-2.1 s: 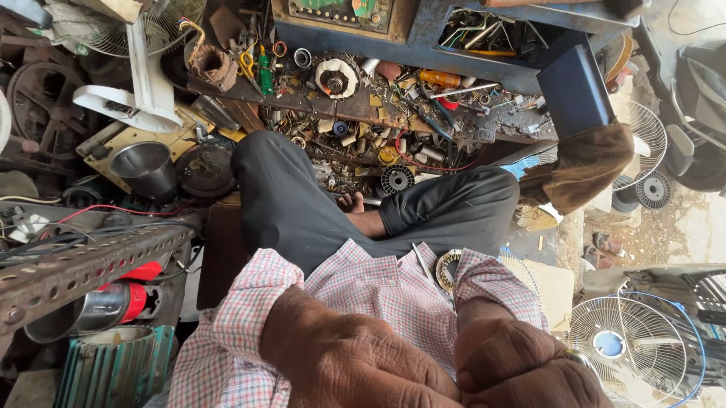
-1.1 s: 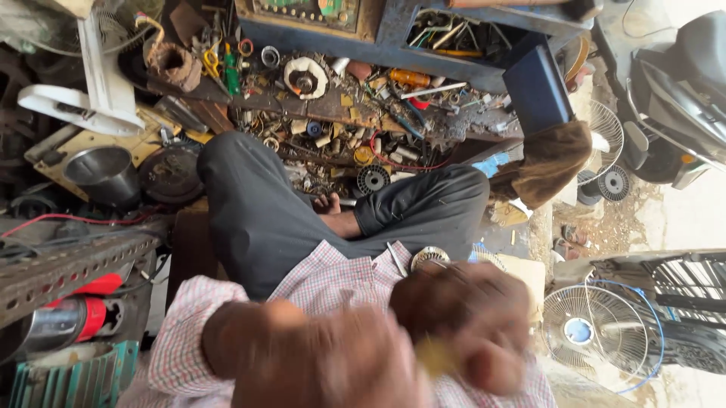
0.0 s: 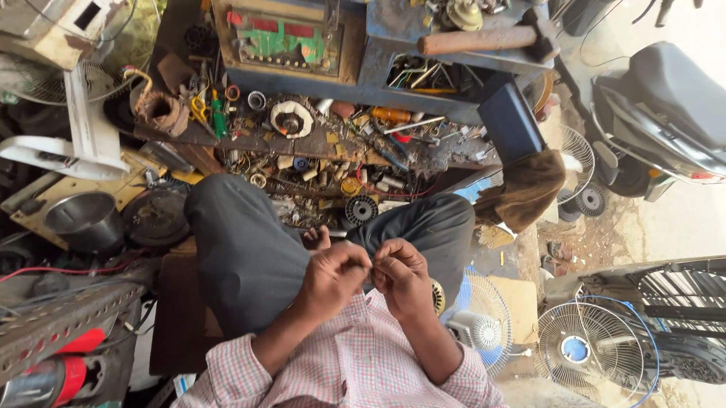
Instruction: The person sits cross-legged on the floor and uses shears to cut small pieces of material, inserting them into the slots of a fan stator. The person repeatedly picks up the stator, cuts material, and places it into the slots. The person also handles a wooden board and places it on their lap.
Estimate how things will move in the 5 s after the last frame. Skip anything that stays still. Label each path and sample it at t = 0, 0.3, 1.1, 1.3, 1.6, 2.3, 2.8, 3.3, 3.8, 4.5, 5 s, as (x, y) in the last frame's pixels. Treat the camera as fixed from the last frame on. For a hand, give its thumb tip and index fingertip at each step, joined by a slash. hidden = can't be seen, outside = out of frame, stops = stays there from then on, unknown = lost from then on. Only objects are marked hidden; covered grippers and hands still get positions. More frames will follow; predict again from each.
round slotted fan stator: (437, 297) (437, 297) (437, 297) (430, 299) (423, 301) (442, 303) (436, 297) (424, 288) (418, 289) (415, 283) (423, 293)
small yellowish insulation piece: (372, 267) (381, 264) (387, 276) (389, 276) (378, 276) (389, 286) hidden hidden hidden hidden (371, 267)
left hand: (367, 265)/(371, 266) (372, 277)/(376, 269) (383, 287)/(389, 270) (382, 276)/(384, 267) (374, 277)/(374, 272) (384, 286)/(381, 280) (419, 281)/(419, 273) (407, 271)/(411, 266) (394, 273)/(401, 270) (399, 271)/(404, 264) (366, 270)/(368, 263)
right hand: (383, 259)/(384, 256) (390, 262)/(390, 260) (392, 282)/(389, 278) (392, 285)/(397, 273) (395, 316)/(425, 275) (484, 300)/(441, 271) (480, 289)/(429, 269) (456, 274)/(418, 264) (447, 274)/(411, 266) (447, 266)/(409, 264) (460, 277)/(414, 263)

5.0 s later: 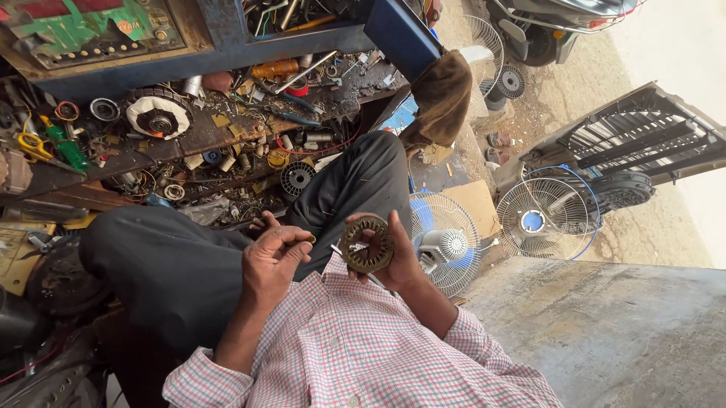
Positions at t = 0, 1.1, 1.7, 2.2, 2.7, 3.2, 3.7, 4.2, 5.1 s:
round slotted fan stator: (368, 244) (364, 243) (356, 236) (359, 233) (362, 233) (364, 234) (370, 235) (368, 235) (352, 223)
left hand: (307, 244)/(305, 236) (338, 246)/(343, 239) (335, 231)/(339, 228) (339, 235)/(341, 230) (333, 237)/(333, 231) (340, 239)/(338, 230) (343, 240)/(338, 235) (344, 241)/(338, 237) (349, 250)/(337, 229)
right hand: (397, 214)/(350, 218) (389, 226)/(352, 215) (370, 221)/(345, 205) (376, 218)/(347, 205) (381, 215)/(352, 199) (384, 217)/(352, 204) (402, 211)/(355, 205) (398, 209)/(350, 207) (369, 216)/(351, 198)

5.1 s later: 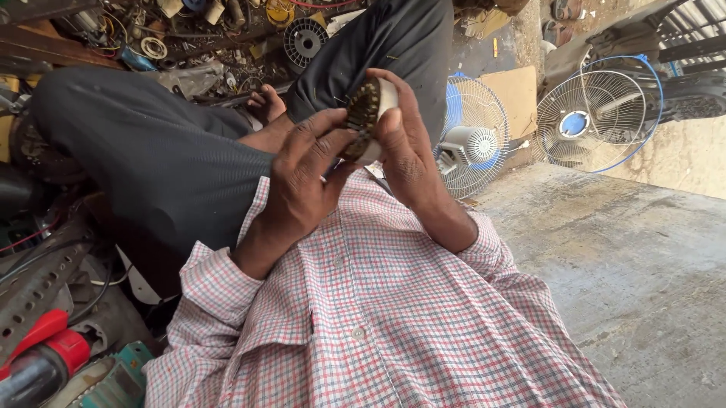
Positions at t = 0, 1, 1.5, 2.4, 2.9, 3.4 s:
round slotted fan stator: (370, 119) (352, 118) (369, 120) (395, 163) (372, 160) (341, 134)
left hand: (363, 154)/(350, 126) (354, 160)/(350, 136) (363, 167)/(351, 128) (320, 161)/(302, 123) (370, 196)/(352, 174) (337, 162)/(329, 148)
right hand: (395, 112)/(372, 80) (363, 119)/(361, 75) (371, 114)/(365, 78) (387, 160)/(353, 133) (385, 152)/(342, 127) (350, 163)/(340, 125)

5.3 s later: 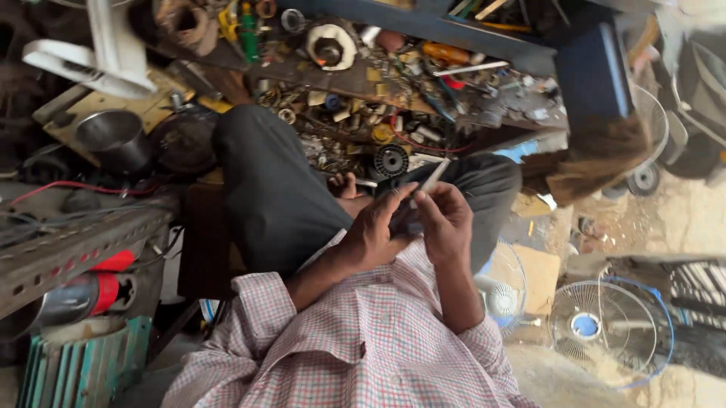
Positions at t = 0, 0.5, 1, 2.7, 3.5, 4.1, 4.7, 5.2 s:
metal shears: (422, 193) hidden hidden outside stops
right hand: (421, 196)/(426, 187) (394, 178)/(388, 171) (396, 183)/(391, 178) (386, 174)/(380, 172) (296, 124)/(323, 87) (380, 130)/(386, 112) (316, 161)/(306, 145) (318, 178)/(316, 165)

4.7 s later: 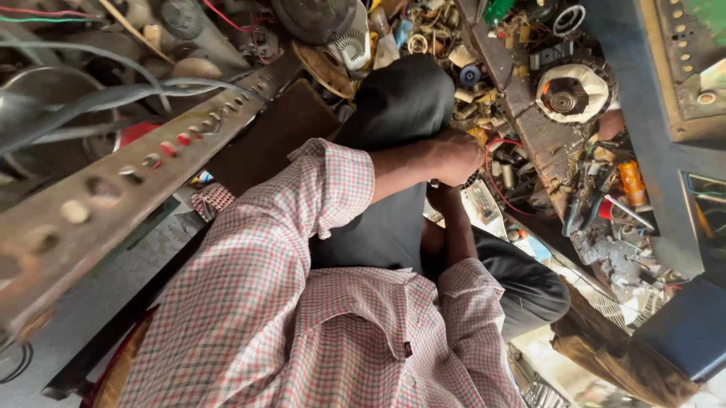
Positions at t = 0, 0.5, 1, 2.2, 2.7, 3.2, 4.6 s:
left hand: (462, 168)/(466, 163) (495, 167)/(499, 160) (439, 152)/(448, 142) unknown
right hand: (421, 166)/(427, 146) (412, 191)/(420, 175) (404, 244)/(401, 231) (435, 246)/(436, 238) (434, 246)/(440, 237) (422, 233)/(427, 229) (433, 232)/(459, 214)

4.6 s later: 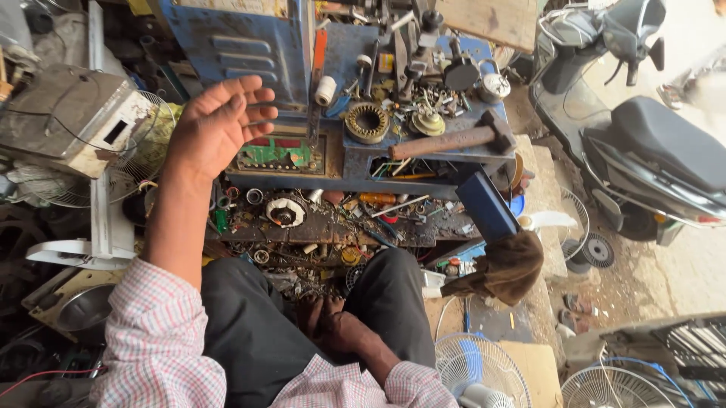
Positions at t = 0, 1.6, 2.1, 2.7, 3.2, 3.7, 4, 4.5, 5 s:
square wooden board: hidden hidden hidden (86, 145) (290, 278) (329, 290) (338, 287) (339, 288) (337, 303)
right hand: (311, 331)/(320, 303) (315, 335)/(319, 328) (314, 332)/(312, 327) (317, 320)/(311, 305) (381, 305)/(372, 299) (412, 327)/(413, 329) (414, 314)/(407, 310) (410, 312)/(404, 301) (413, 347)/(418, 326)

